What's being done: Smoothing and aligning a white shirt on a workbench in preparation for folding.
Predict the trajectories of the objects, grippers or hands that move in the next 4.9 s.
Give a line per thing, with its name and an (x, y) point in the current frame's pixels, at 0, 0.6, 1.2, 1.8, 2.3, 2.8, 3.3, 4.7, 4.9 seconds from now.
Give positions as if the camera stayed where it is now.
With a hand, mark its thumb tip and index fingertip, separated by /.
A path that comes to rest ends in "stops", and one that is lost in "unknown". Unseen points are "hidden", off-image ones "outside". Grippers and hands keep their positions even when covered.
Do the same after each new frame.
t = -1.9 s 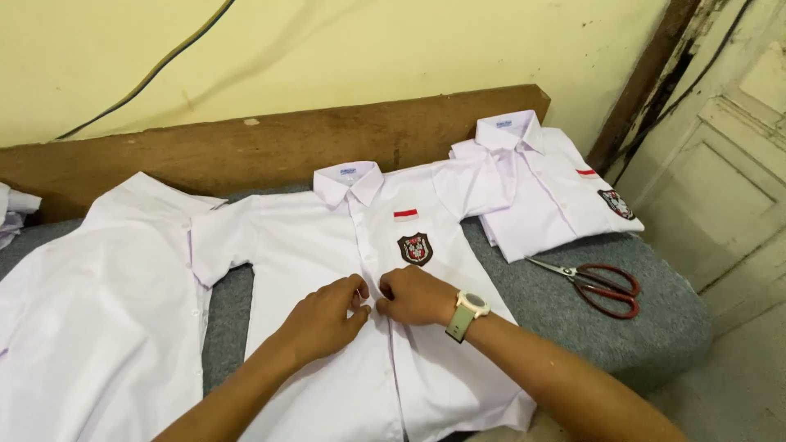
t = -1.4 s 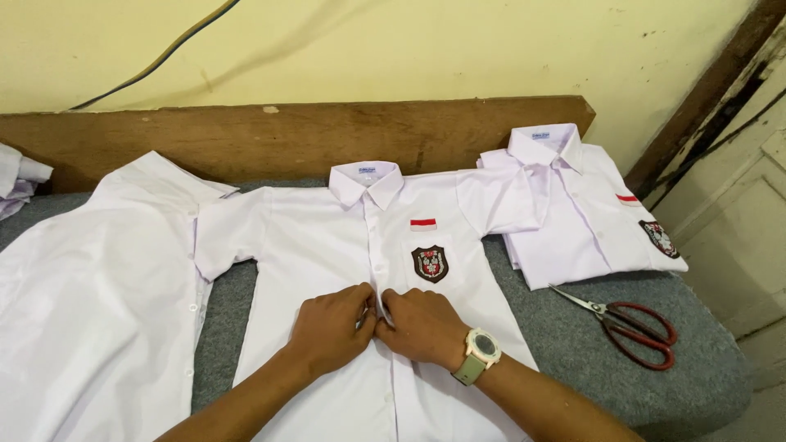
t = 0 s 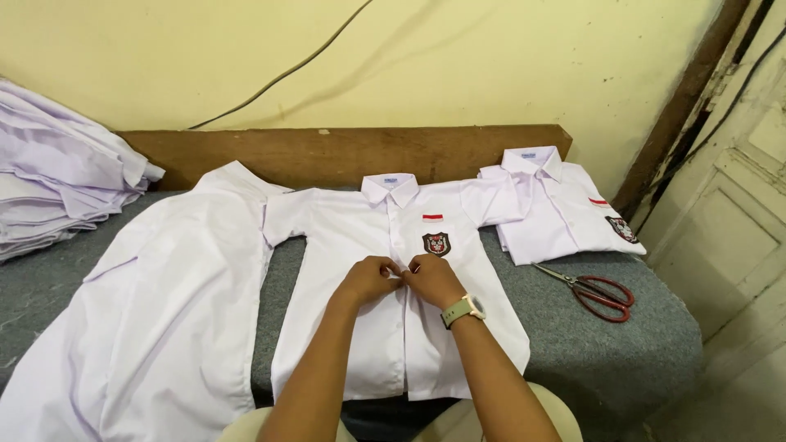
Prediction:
left hand: (402, 283)/(399, 275) (395, 277)/(399, 275) (390, 274)/(385, 267) (284, 309)/(280, 316) (291, 403)/(300, 403) (372, 313)/(374, 308) (400, 302)/(404, 296) (402, 305)/(400, 306) (401, 307)/(400, 305)
right hand: (403, 272)/(410, 275) (406, 272)/(407, 273) (408, 274)/(414, 274) (522, 294)/(528, 304) (522, 369)/(528, 339) (420, 307)/(432, 312) (415, 300)/(422, 312) (411, 298)/(413, 307) (409, 297)/(411, 305)

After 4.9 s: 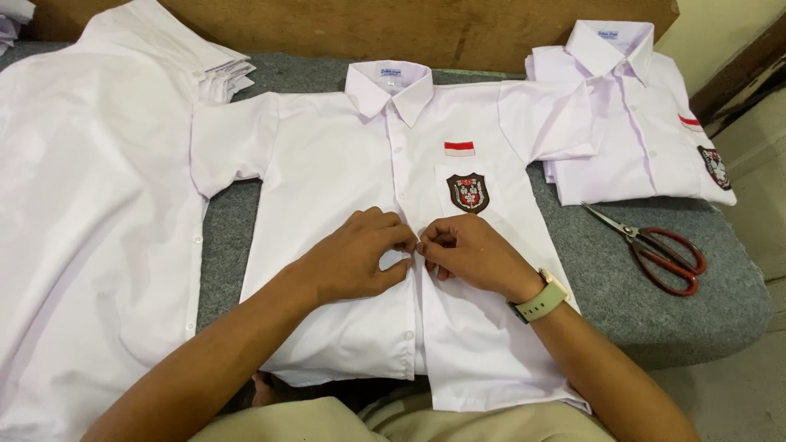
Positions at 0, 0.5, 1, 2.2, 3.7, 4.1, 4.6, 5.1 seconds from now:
right hand: (418, 247)/(418, 255) (412, 246)/(416, 256) (415, 249)/(415, 258) (417, 261)/(416, 258) (424, 266)/(419, 256) (423, 267)/(420, 258) stops

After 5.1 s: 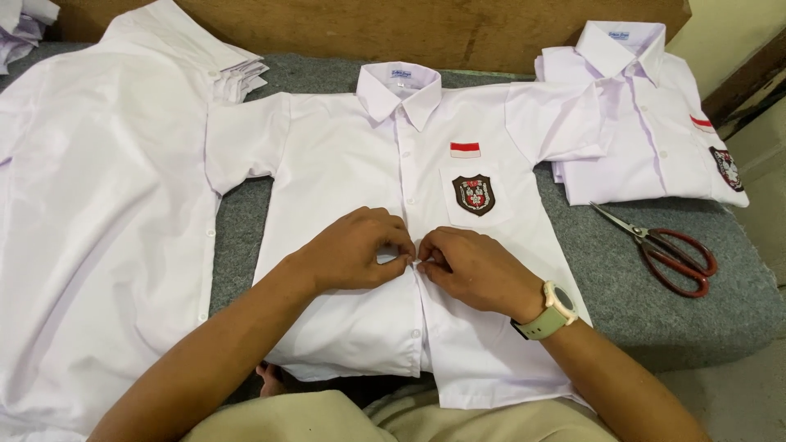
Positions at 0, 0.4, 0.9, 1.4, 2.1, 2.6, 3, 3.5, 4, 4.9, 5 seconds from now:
left hand: (408, 262)/(413, 262) (410, 266)/(410, 265) (407, 264)/(406, 267) (405, 269)/(403, 274) (408, 267)/(409, 266) (416, 262)/(415, 262) (408, 265)/(404, 262) (404, 260)/(402, 258) (409, 259)/(431, 214) (408, 239)/(419, 228) (408, 240)/(419, 229)
right hand: (426, 267)/(425, 259) (429, 268)/(428, 263) (426, 269)/(426, 266) (419, 269)/(427, 264) (422, 250)/(429, 264) (422, 247)/(432, 265) (424, 242)/(427, 257) (419, 264)/(426, 256) (419, 260)/(427, 254) (423, 275)/(434, 277) (424, 274)/(435, 275)

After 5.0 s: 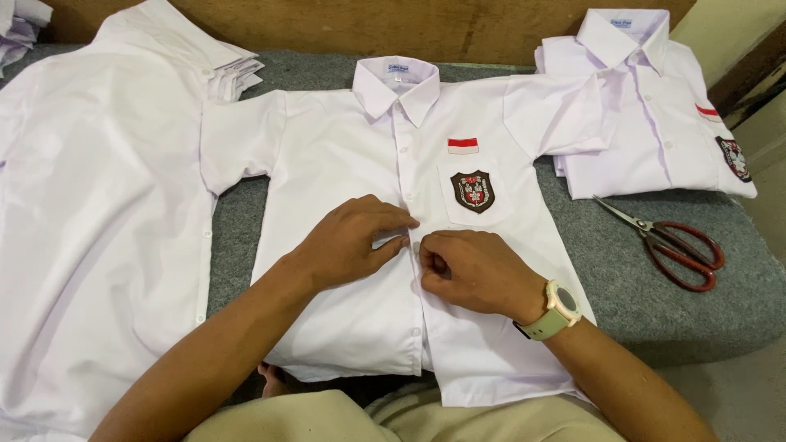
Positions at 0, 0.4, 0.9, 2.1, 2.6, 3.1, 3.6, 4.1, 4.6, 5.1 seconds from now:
left hand: (406, 238)/(417, 227) (406, 240)/(417, 229) (405, 240)/(415, 230) (403, 240)/(412, 233) (401, 241)/(412, 231) (383, 219)/(401, 202) (365, 220)/(380, 213) (383, 285)/(387, 261) (397, 321)/(399, 292) (407, 309)/(416, 282)
right hand: (423, 272)/(434, 274) (422, 269)/(438, 272) (422, 244)/(430, 252) (420, 239)/(429, 246) (417, 239)/(426, 246) (420, 247)/(422, 247) (425, 304)/(421, 253) (428, 311)/(423, 274) (418, 313)/(425, 289) (419, 303)/(430, 289)

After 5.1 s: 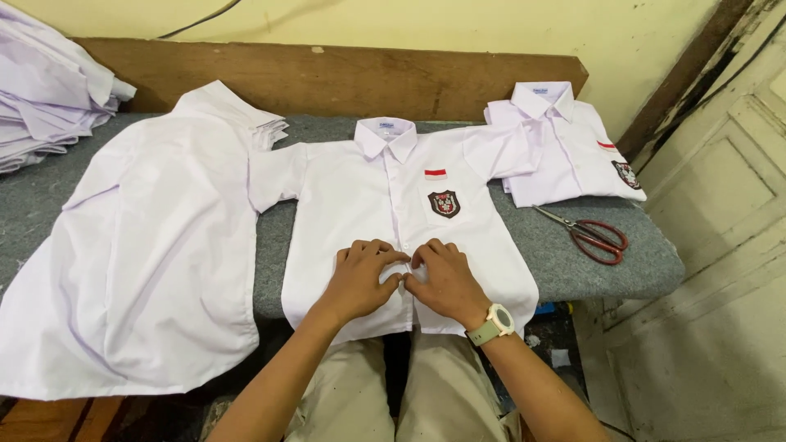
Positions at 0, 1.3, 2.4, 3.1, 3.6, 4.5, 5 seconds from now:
left hand: (398, 277)/(404, 261) (405, 293)/(390, 304) (397, 283)/(392, 280) (410, 293)/(411, 281) (413, 287)/(412, 277) (412, 272)/(409, 272) (404, 270)/(405, 268)
right hand: (406, 274)/(415, 269) (418, 309)/(426, 287) (429, 277)/(433, 285) (423, 279)/(424, 282) (414, 282)/(418, 281) (410, 286)/(406, 272) (410, 282)/(407, 268)

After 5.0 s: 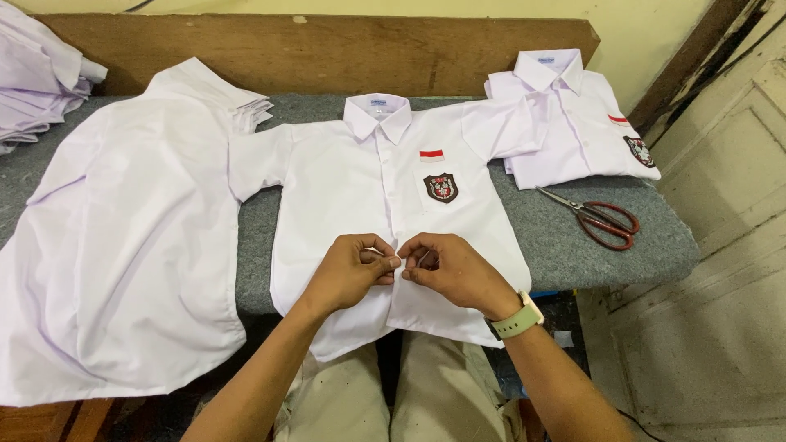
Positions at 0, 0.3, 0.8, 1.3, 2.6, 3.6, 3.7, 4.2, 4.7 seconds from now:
left hand: (395, 262)/(397, 259) (396, 264)/(396, 258) (396, 268)/(386, 236) (393, 269)/(398, 235) (387, 269)/(383, 237) (366, 267)/(361, 249) (344, 245)/(338, 230) (301, 121)/(292, 110) (306, 112)/(303, 117)
right hand: (402, 276)/(399, 260) (401, 273)/(400, 262) (405, 276)/(403, 265) (402, 277)/(400, 266) (396, 277)/(397, 268) (405, 270)/(414, 276) (422, 260)/(428, 261) (507, 112)/(505, 109) (473, 112)/(479, 105)

